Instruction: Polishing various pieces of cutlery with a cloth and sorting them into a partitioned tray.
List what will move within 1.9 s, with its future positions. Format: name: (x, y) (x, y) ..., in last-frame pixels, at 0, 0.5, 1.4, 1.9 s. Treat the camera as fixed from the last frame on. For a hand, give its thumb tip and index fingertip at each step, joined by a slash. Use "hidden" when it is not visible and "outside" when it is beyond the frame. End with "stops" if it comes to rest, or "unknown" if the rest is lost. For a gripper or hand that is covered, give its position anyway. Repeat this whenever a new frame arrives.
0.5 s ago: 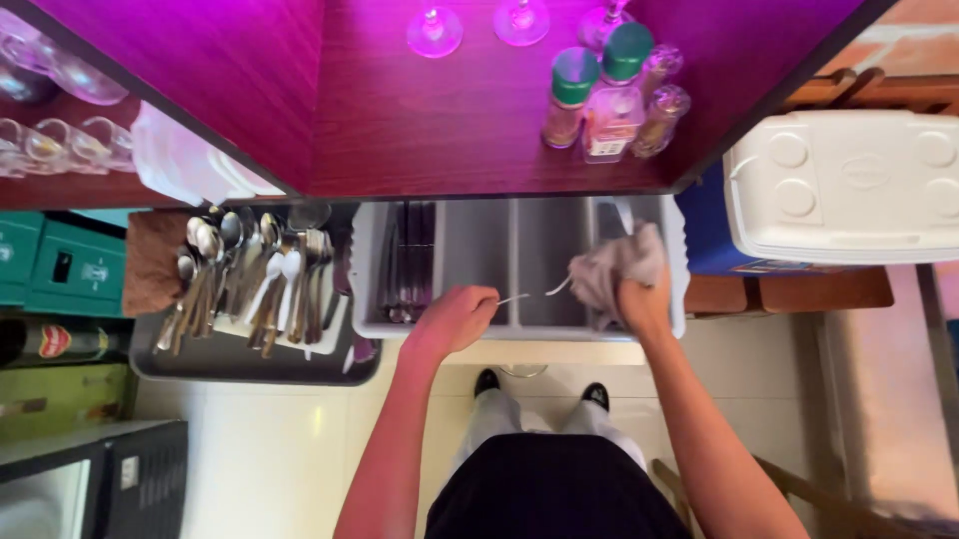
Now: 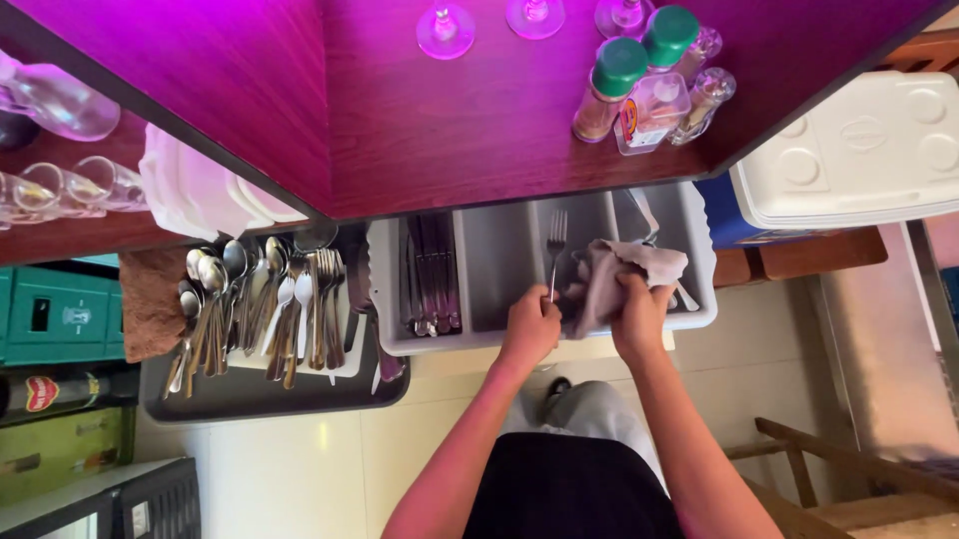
grey polishing cloth: (617, 279) (652, 281) (578, 288) (441, 279)
silver fork: (554, 264) (566, 270) (556, 225) (556, 225)
left hand: (553, 304)/(557, 298) (574, 284)/(573, 286) (508, 297)/(512, 284) (348, 311)/(347, 301)
right hand: (627, 280)/(646, 261) (662, 275)/(676, 261) (569, 289)/(600, 256) (435, 278)/(466, 255)

